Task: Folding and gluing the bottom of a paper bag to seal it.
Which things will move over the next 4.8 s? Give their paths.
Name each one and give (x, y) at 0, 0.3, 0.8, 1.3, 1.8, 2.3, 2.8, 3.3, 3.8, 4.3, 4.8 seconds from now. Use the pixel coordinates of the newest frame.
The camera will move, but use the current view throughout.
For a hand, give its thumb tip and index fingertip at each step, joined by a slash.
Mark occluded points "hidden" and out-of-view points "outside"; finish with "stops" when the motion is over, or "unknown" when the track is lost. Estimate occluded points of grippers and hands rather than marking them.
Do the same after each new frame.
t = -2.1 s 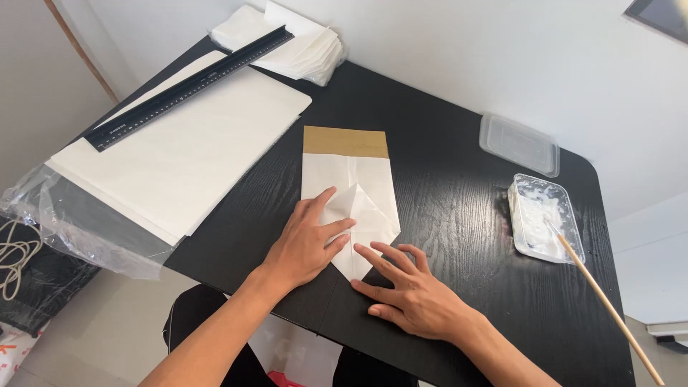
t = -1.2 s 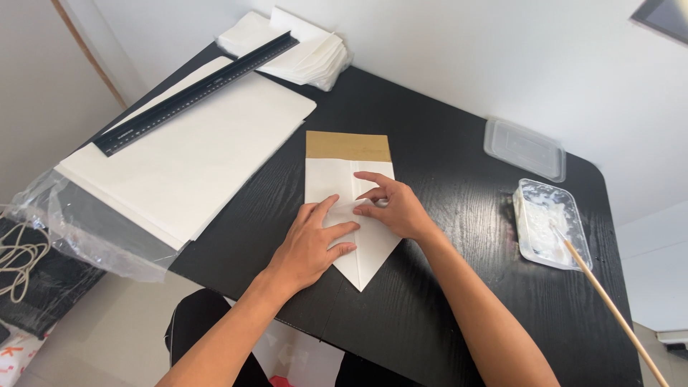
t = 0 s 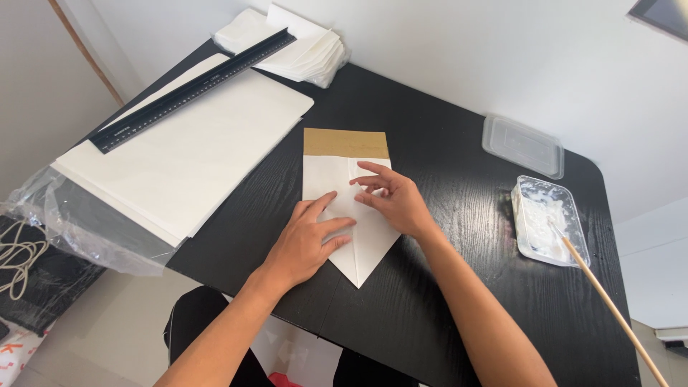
left hand: (351, 235)/(352, 222) (330, 214)/(334, 188) (332, 209)/(339, 205) (333, 219)/(340, 216) (331, 230)/(335, 212) (329, 228)/(330, 215) (329, 222)/(334, 219) (331, 227)/(340, 224) (329, 231)/(340, 230) (330, 233)/(340, 234) (331, 234)/(339, 236)
right hand: (355, 198)/(358, 166) (375, 215)/(372, 196) (378, 211)/(373, 202) (380, 220)/(373, 212) (381, 222)/(375, 211) (379, 223)/(377, 206) (382, 221)/(375, 214) (383, 226)/(372, 225) (384, 227)/(371, 220) (380, 231)/(367, 230) (381, 231)/(371, 230)

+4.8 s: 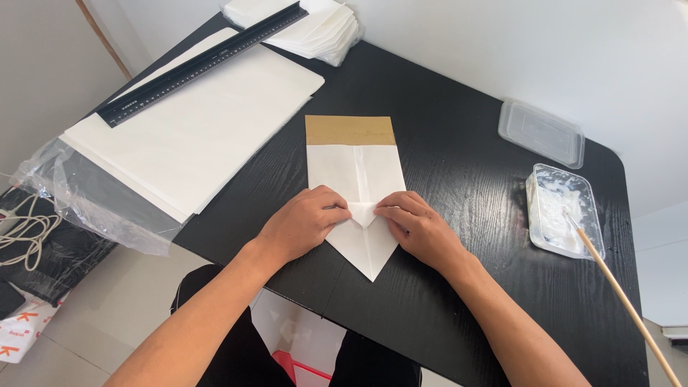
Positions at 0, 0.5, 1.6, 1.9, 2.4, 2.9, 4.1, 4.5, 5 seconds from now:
left hand: (337, 217)/(346, 219) (339, 211)/(352, 212) (337, 214)/(352, 209) (337, 209)/(353, 199) (336, 215)/(351, 211) (336, 217)/(347, 218) (344, 232)/(356, 239) (351, 239)/(354, 242) (333, 219)/(343, 215)
right hand: (389, 215)/(378, 214) (372, 220)/(365, 217) (376, 214)/(372, 207) (383, 200)/(381, 197) (382, 212)/(379, 211) (384, 224)/(377, 223) (392, 237)/(368, 240) (391, 246)/(366, 241) (391, 247)/(372, 233)

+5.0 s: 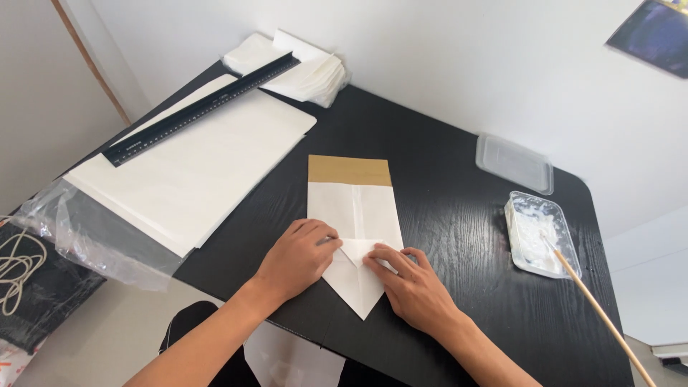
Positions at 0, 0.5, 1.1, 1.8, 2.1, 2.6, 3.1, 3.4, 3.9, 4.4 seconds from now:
wooden-handled glue brush: (600, 315) (600, 315) (600, 315) (631, 285) (638, 245) (623, 252) (606, 236) (572, 255) (502, 272) (465, 285)
left hand: (329, 248)/(339, 244) (332, 261)/(346, 257) (330, 261)/(346, 259) (332, 252)/(341, 240) stops
right hand: (386, 274)/(367, 261) (388, 272)/(366, 260) (423, 267)/(411, 254) (625, 280)/(638, 272) (661, 243)/(653, 249) (638, 247)/(626, 253) (661, 255)/(638, 257) (597, 261)/(593, 263) (521, 277)/(512, 273) (478, 296)/(473, 287)

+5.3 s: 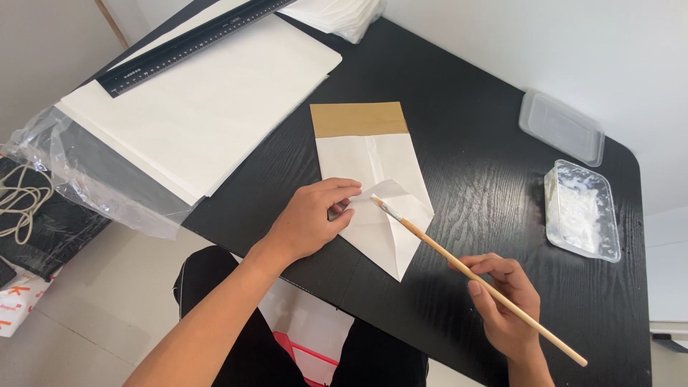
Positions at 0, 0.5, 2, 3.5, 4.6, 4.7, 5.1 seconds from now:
wooden-handled glue brush: (478, 281) (476, 277) (474, 269) (526, 248) (525, 173) (527, 175) (519, 178)
left hand: (351, 210)/(364, 192) (351, 210)/(363, 193) (350, 211)/(361, 196) (348, 209)/(356, 202) (336, 204)/(346, 189) stops
right hand: (472, 282)/(474, 274) (471, 276)/(472, 269) (471, 270)/(475, 263) (542, 260)/(533, 246) (520, 171)/(512, 166) (516, 172)/(509, 168) (503, 175)/(494, 176)

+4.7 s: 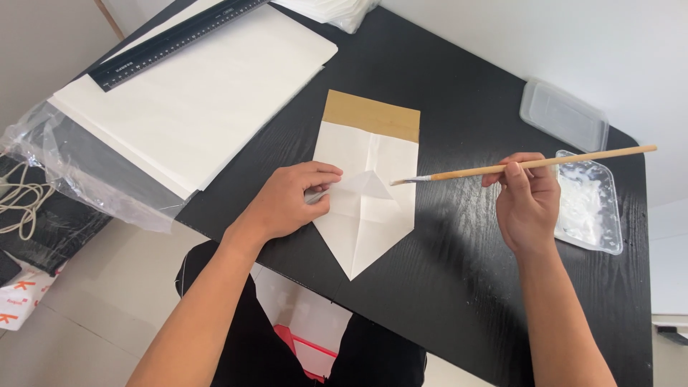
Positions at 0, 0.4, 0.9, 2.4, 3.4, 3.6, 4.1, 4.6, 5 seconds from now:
wooden-handled glue brush: (523, 166) (515, 168) (516, 170) (512, 169) (545, 171) (561, 180) (521, 258) (477, 266) (465, 266)
right hand: (512, 162)/(505, 158) (499, 166)/(490, 166) (498, 166)/(490, 168) (497, 162)/(485, 165) (560, 155)/(552, 166) (566, 166)/(550, 174) (501, 243)/(501, 237) (446, 241)/(459, 249) (437, 239)/(447, 248)

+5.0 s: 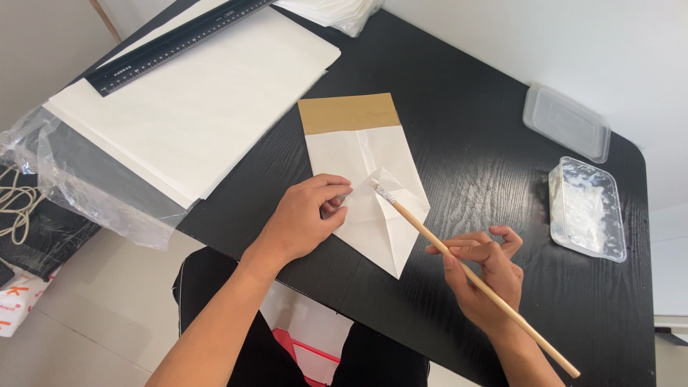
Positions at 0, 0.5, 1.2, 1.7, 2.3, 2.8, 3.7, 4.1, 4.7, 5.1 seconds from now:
wooden-handled glue brush: (475, 278) (459, 283) (465, 280) (463, 281) (490, 273) (491, 270) (465, 290) stops
right hand: (446, 251)/(457, 261) (432, 256)/(437, 265) (439, 252)/(448, 261) (437, 252)/(442, 262) (473, 254)/(468, 259) (466, 253)/(475, 253) (434, 262)/(439, 265) (436, 259)/(444, 261) stops

